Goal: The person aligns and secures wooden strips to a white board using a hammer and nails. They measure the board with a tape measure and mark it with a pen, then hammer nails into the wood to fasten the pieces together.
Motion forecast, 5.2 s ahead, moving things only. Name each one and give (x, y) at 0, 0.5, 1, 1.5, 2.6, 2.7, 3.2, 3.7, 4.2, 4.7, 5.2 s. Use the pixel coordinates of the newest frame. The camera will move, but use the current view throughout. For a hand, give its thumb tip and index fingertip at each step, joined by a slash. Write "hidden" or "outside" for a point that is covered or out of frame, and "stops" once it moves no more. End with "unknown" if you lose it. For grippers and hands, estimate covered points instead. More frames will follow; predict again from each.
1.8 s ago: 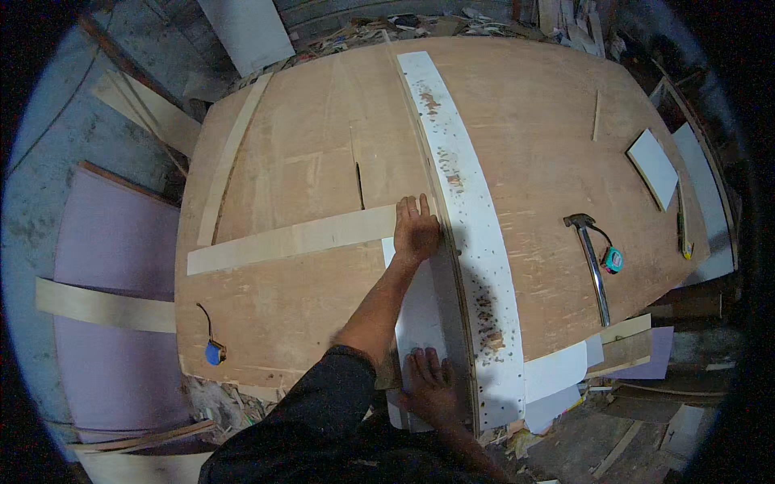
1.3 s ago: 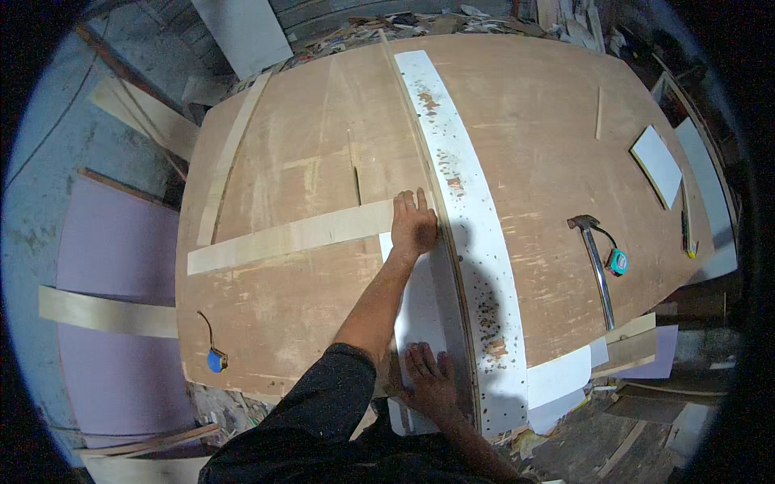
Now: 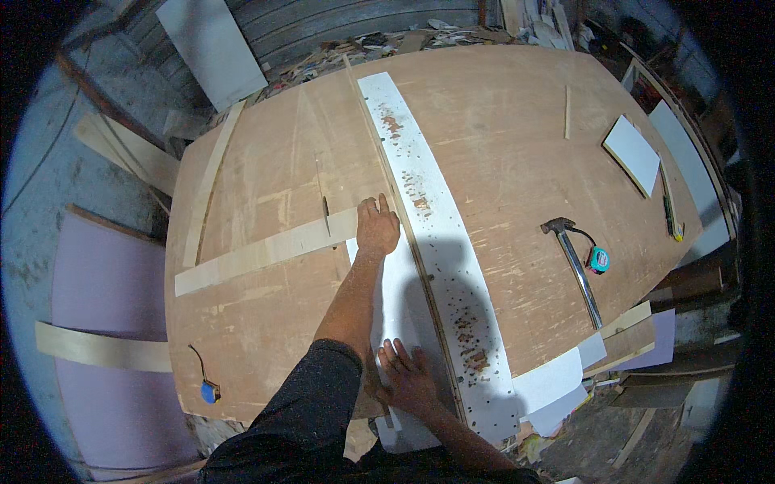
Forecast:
long wide plywood strip: (276, 249) (267, 248) (249, 253) (249, 253) (249, 253) (249, 253) (244, 284) (266, 314) (309, 318) (316, 314) (316, 315)
white rectangular board: (400, 324) (397, 309) (395, 293) (396, 265) (406, 339) (415, 345) (429, 361) (422, 367) (407, 408) (424, 409) (438, 386)
short plywood offcut: hidden (348, 212) (344, 199) (342, 175) (346, 162) stops
left hand: (393, 214)/(379, 195) (389, 203)/(375, 186) (384, 189)/(370, 173) (378, 164)/(363, 146) (365, 298)/(366, 285) (307, 279)/(296, 258) (249, 303)/(240, 270) (267, 336)/(254, 300) (319, 336)/(301, 297) (327, 331)/(310, 292) (329, 331)/(311, 292)
right hand: (374, 387)/(384, 353) (370, 375)/(379, 339) (371, 361)/(381, 330) (370, 353)/(382, 313) (398, 431)/(409, 397) (406, 437)/(416, 407) (417, 450)/(440, 426) (415, 457)/(438, 439) outside/(441, 483) (446, 482)/(450, 476) (447, 462)/(448, 461)

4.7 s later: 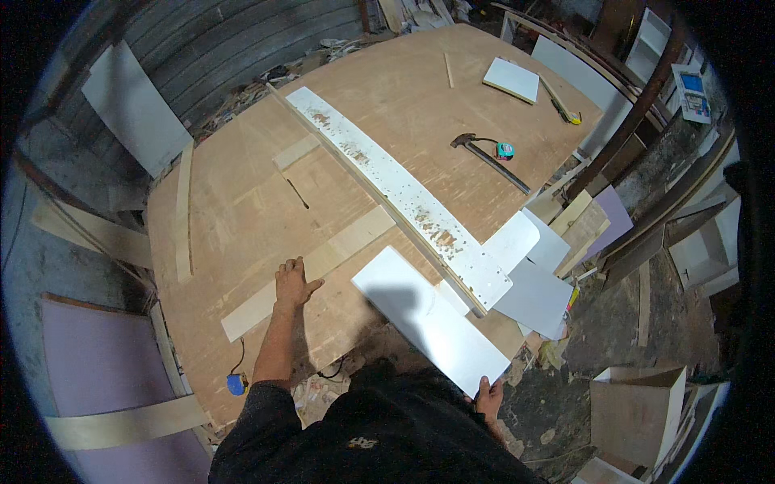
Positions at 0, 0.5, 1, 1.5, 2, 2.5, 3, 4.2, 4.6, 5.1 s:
long wide plywood strip: (309, 271) (309, 272) (304, 266) (305, 266) (305, 268) (306, 266) (296, 254) (284, 238) (283, 234) (281, 233)
white rectangular board: (430, 319) (431, 296) (428, 299) (426, 297) (426, 296) (418, 291) (406, 277) (384, 259) (382, 255) (381, 253)
left hand: (322, 283)/(297, 258) (324, 283)/(298, 257) (349, 248)/(333, 233) (355, 251)/(338, 233) (359, 248)/(340, 234) (379, 225)/(356, 213) (367, 212)/(348, 202) (358, 195)/(338, 183) stops
right hand: (485, 375)/(486, 373) (475, 359)/(476, 362) (478, 361)/(476, 364) (474, 358)/(474, 365) (475, 368)/(477, 363) (421, 350)/(422, 312) (409, 334)/(407, 298) (385, 308)/(383, 281) (383, 304)/(379, 277) (381, 300)/(378, 274)

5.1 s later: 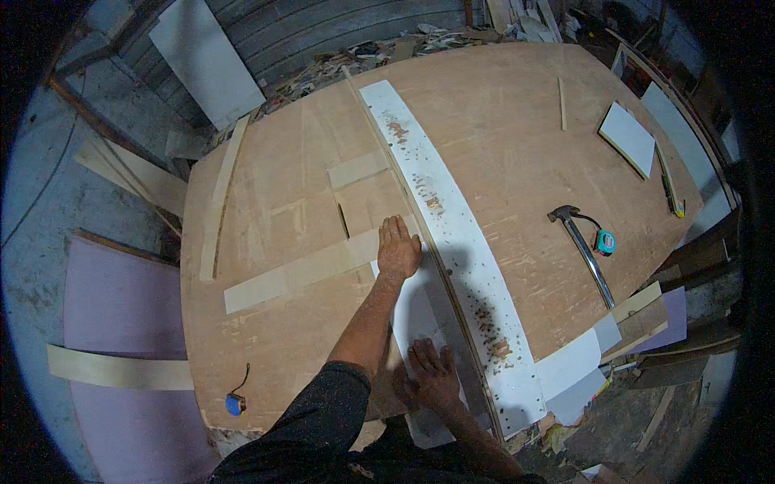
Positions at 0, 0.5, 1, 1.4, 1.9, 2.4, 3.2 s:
long wide plywood strip: (317, 266) (316, 263) (316, 260) (316, 259) (315, 256) (313, 253) (300, 253)
white rectangular board: (424, 327) (424, 322) (424, 320) (425, 320) (423, 316) (421, 314) (421, 308)
left hand: (416, 237)/(396, 216) (414, 233)/(395, 214) (412, 230)/(393, 211) (413, 231)/(394, 211) (410, 227)/(391, 208) (407, 223)/(388, 205) (405, 218)/(386, 201)

